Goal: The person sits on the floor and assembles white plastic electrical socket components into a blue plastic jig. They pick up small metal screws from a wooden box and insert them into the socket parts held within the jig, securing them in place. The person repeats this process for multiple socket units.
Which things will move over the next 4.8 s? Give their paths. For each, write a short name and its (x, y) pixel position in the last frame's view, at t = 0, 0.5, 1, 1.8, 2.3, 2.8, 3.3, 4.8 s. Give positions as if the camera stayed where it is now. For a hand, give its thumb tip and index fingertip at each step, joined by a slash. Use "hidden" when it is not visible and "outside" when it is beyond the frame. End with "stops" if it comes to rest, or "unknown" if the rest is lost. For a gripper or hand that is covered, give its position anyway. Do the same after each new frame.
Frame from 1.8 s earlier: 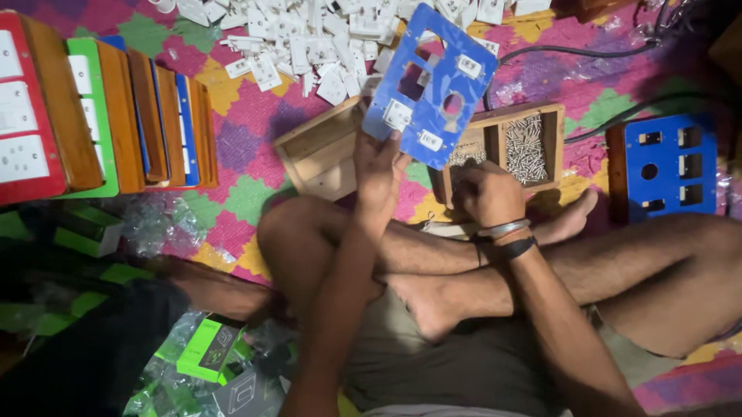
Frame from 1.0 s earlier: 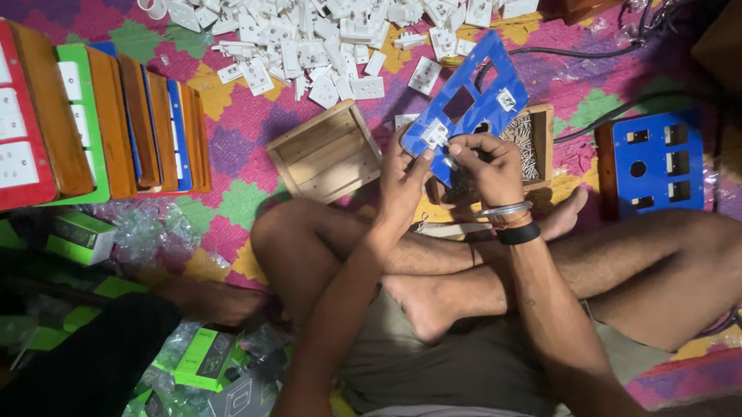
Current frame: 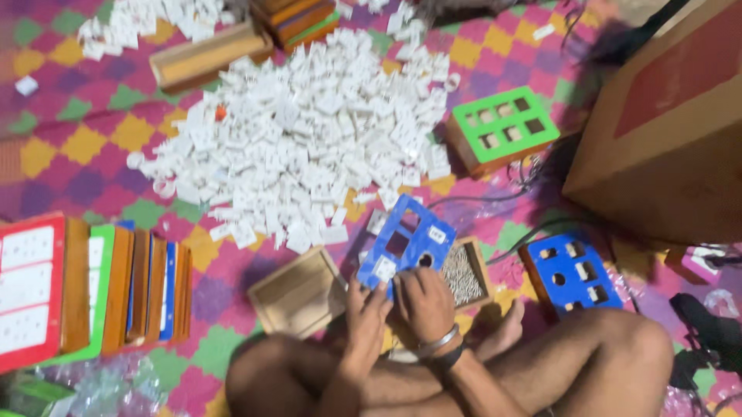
blue plastic switchboard plate: (406, 246) (404, 241) (405, 241) (399, 240) (400, 241) (391, 239) (363, 232) (447, 258)
left hand: (383, 284)/(368, 266) (381, 279)/(370, 263) (383, 279)/(370, 262) (376, 277)/(365, 259) (378, 278)/(366, 259) (367, 271)/(354, 254) (344, 264)/(335, 247) (419, 298)/(416, 275)
right hand: (398, 282)/(401, 274) (397, 277)/(399, 273) (398, 278)/(400, 273) (388, 287)/(396, 272) (389, 288)/(399, 274) (401, 280)/(407, 269) (391, 298)/(407, 302) (427, 279)/(428, 273)

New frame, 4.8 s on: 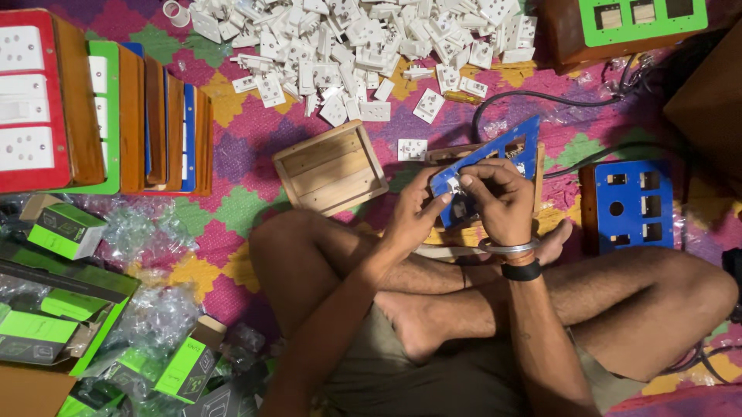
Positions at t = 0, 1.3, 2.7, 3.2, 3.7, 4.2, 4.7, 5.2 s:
blue plastic switchboard plate: (493, 160) (500, 162) (376, 111) (442, 136) (442, 133) (353, 107) (376, 111) (428, 136)
white switch module: (473, 87) (473, 87) hidden (461, 158) (440, 156) (363, 137) (385, 134) (433, 166)
white switch module: (518, 56) (518, 56) (518, 56) (518, 56) (518, 56) (518, 56) (491, 51) (486, 173)
left hand: (450, 197)/(452, 173) (452, 201)/(457, 175) (319, 131)/(345, 111) (391, 146)/(414, 135) (383, 142)/(413, 131) (292, 144)/(317, 120) (322, 133)/(342, 113) (373, 145)/(387, 131)
right hand: (465, 178)/(467, 172) (475, 177)/(492, 178) (469, 82)/(473, 71) (457, 173)/(463, 150) (446, 165)/(454, 158) (470, 85)/(470, 84) (477, 50)/(490, 45) (492, 174)/(501, 158)

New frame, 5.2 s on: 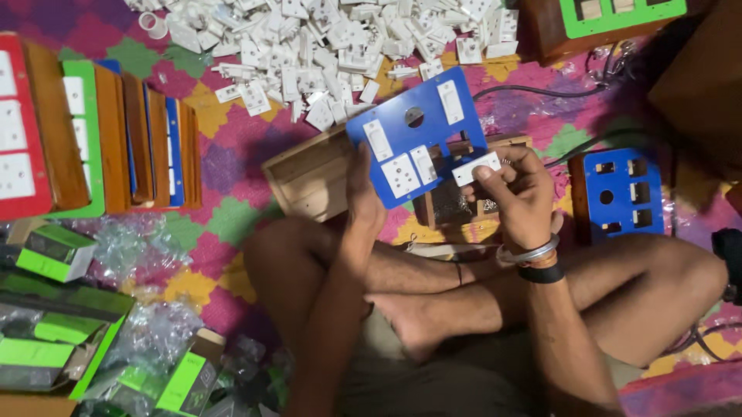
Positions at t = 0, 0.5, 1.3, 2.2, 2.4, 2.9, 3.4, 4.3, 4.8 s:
blue plastic switchboard plate: (416, 134) (429, 146) (431, 146) (408, 141) (410, 141) (413, 142) (418, 148) (397, 135) (404, 144)
white switch module: (423, 164) (432, 175) (433, 174) (413, 165) (417, 166) (419, 167) (423, 173) (405, 158) (411, 161)
white switch module: (475, 169) (460, 165) (448, 167) (428, 160) (430, 160) (434, 163) (437, 168) (417, 151) (424, 157)
left hand: (362, 147)/(375, 131) (373, 152)/(393, 141) (375, 151)/(392, 137) (353, 146)/(370, 134) (357, 146)/(374, 134) (363, 145)/(379, 132) (367, 148)/(385, 137) (341, 147)/(359, 133) (357, 142)/(367, 130)
right hand: (481, 170)/(490, 153) (467, 175)/(475, 176) (445, 173)/(461, 173) (490, 188)/(489, 181) (485, 189)/(488, 181) (497, 183)/(501, 174) (460, 192)/(464, 187) (496, 179)/(502, 175) (481, 177)/(484, 177)

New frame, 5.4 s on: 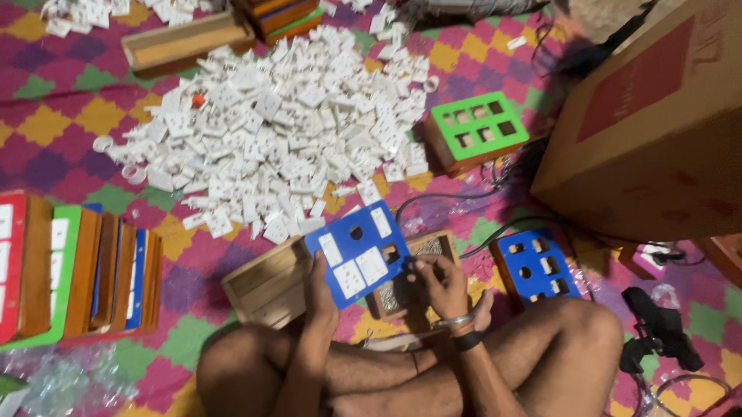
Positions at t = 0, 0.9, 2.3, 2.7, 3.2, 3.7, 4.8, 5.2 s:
blue plastic switchboard plate: (358, 253) (384, 253) (393, 265) (402, 274) (393, 271) (386, 268) (390, 268) (362, 254)
white switch module: (366, 269) (390, 272) (395, 287) (400, 295) (394, 290) (390, 287) (392, 288) (371, 272)
white switch module: (377, 263) (400, 266) (405, 281) (410, 292) (403, 286) (399, 282) (402, 283) (382, 265)
left hand: (317, 254)/(328, 242) (341, 257)/(354, 246) (350, 261)/(363, 251) (361, 267)/(374, 259) (351, 261)/(366, 255) (347, 262)/(359, 255) (351, 263)/(365, 254) (321, 259)/(310, 245)
right hand: (419, 264)/(418, 260) (400, 289)/(398, 286) (414, 280)/(414, 275) (411, 283)/(413, 281) (409, 282)/(409, 279) (403, 276)/(404, 279) (405, 272)/(426, 282) (441, 259)/(450, 268)

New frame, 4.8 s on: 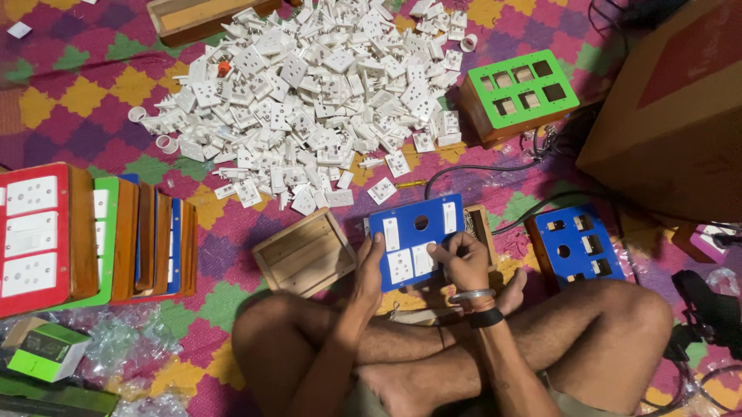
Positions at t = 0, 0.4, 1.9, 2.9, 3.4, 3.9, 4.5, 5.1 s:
blue plastic switchboard plate: (417, 240) (389, 226) (406, 228) (421, 237) (421, 242) (400, 228) (439, 252) (366, 216)
white switch module: (420, 261) (398, 243) (412, 248) (420, 260) (419, 264) (403, 252) (376, 241) (346, 228)
white switch module: (430, 256) (410, 237) (424, 243) hidden hidden (416, 246) (384, 231) (348, 213)
left hand: (379, 234)/(393, 225) (348, 230)/(337, 215) (362, 230)/(372, 220) (379, 235)/(393, 228) (380, 238)/(394, 233) (350, 231)/(367, 223) (446, 336)/(449, 254) (321, 254)/(335, 236)
right hand: (433, 244)/(454, 255) (471, 232)/(481, 241) (463, 239)/(463, 236) (427, 252)/(430, 252) (423, 253)/(433, 258) (459, 236)/(459, 229) (483, 218)/(471, 209) (474, 212)/(474, 215)

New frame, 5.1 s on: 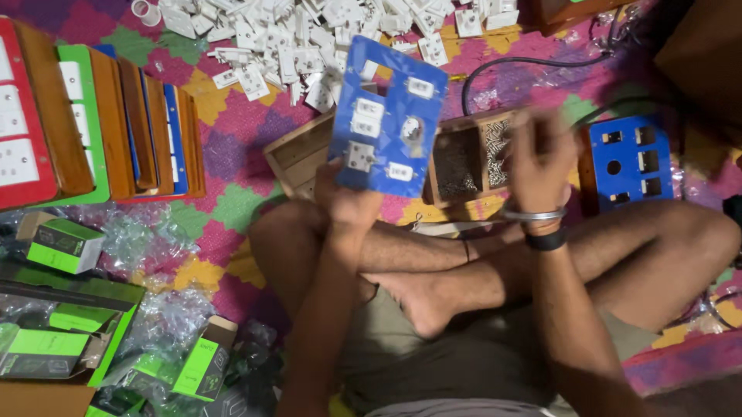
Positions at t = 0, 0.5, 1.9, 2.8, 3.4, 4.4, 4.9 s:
blue plastic switchboard plate: (388, 116) (414, 128) (442, 151) (445, 151) (447, 151) (438, 154) (435, 151)
white switch module: (364, 129) (393, 133) (430, 153) (433, 154) (435, 155) (427, 156) (426, 147)
white switch module: (368, 111) (398, 119) (437, 140) (441, 141) (443, 142) (437, 142) (434, 137)
left hand: (337, 158)/(352, 138) (362, 157)/(387, 134) (404, 170)/(429, 141) (405, 170)/(430, 144) (408, 174)/(430, 144) (403, 173)/(422, 163) (399, 160)/(425, 150)
right hand: (518, 115)/(516, 119) (441, 192)/(444, 185) (454, 150)/(456, 148) (453, 152)/(461, 147) (454, 153)/(463, 148) (452, 154)/(460, 154) (450, 137)/(456, 153)

